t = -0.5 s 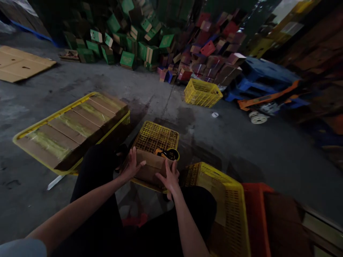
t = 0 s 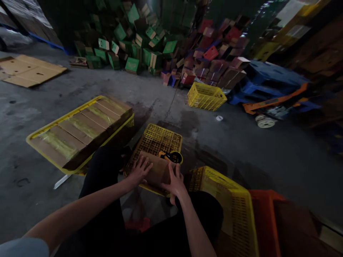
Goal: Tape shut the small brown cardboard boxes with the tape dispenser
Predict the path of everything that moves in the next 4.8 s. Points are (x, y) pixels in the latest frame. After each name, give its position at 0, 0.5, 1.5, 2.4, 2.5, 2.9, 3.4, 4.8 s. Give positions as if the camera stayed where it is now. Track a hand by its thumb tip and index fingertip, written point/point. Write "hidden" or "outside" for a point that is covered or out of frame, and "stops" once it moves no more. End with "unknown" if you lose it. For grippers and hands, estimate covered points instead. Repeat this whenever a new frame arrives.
left hand: (143, 181)/(152, 164) (144, 181)/(153, 164) (142, 163)/(138, 154) (148, 170)/(144, 156) (148, 170)/(144, 156) (148, 169)/(144, 157) (148, 168)/(146, 155) (148, 171)/(136, 155)
right hand: (161, 184)/(169, 163) (165, 188)/(168, 163) (165, 188)/(160, 159) (168, 178)/(183, 162) (168, 179)/(181, 165) (169, 179)/(180, 167) (162, 175)/(178, 163) (161, 175)/(178, 164)

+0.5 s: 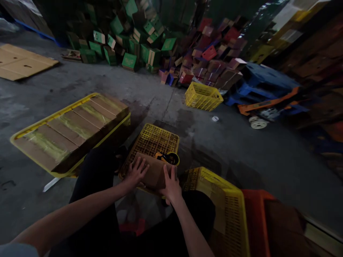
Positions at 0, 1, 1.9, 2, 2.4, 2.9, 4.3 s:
left hand: (141, 184)/(150, 166) (139, 165)/(134, 156) (145, 172)/(141, 158) (145, 172)/(140, 158) (145, 172)/(140, 158) (145, 171)/(142, 157) (144, 173)/(133, 157)
right hand: (161, 191)/(165, 165) (162, 191)/(157, 161) (165, 180)/(181, 165) (165, 182)/(179, 167) (166, 181)/(177, 169) (159, 178)/(175, 165) (157, 178)/(175, 166)

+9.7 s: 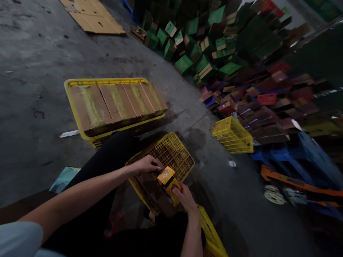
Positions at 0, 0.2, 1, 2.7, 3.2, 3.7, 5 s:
small brown cardboard box: (157, 191) (157, 191) (157, 191) (157, 191) (157, 191) (156, 191) (181, 208)
left hand: (162, 170)/(162, 171) (161, 167)/(161, 169) (157, 160)/(156, 162) (146, 157)/(144, 155) unknown
right hand: (172, 187)/(169, 180) (171, 185)/(166, 182) (169, 181)/(168, 189) (163, 181)/(166, 190) (163, 181)/(165, 189) (164, 182)/(163, 189) unknown

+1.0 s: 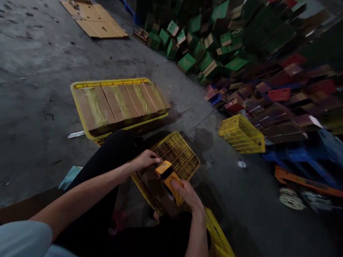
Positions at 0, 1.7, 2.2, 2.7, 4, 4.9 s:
small brown cardboard box: (159, 190) (159, 190) (159, 190) (158, 190) (184, 207) (195, 226)
yellow tape dispenser: (170, 181) (167, 184) (167, 183) (167, 184) hidden (173, 195)
left hand: (160, 159)/(159, 162) (149, 157)/(147, 154) unknown

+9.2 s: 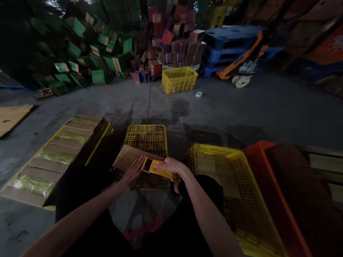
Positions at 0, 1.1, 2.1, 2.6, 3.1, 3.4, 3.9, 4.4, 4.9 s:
small brown cardboard box: (138, 163) (137, 162) (141, 162) (140, 164) (137, 165) (137, 165) (130, 168) stops
yellow tape dispenser: (159, 169) (164, 170) (169, 173) hidden hidden hidden (155, 175) (159, 175) (164, 178)
left hand: (145, 181)/(145, 160) (151, 185)/(150, 162) (130, 160)/(124, 150) (120, 159)/(120, 157) (117, 161)/(115, 159) (122, 160)/(122, 161) (118, 161)/(112, 154) (142, 177)/(143, 164) (145, 181)/(147, 166)
right hand: (154, 166)/(163, 171) (161, 168)/(168, 172) (165, 172)/(173, 174) unknown

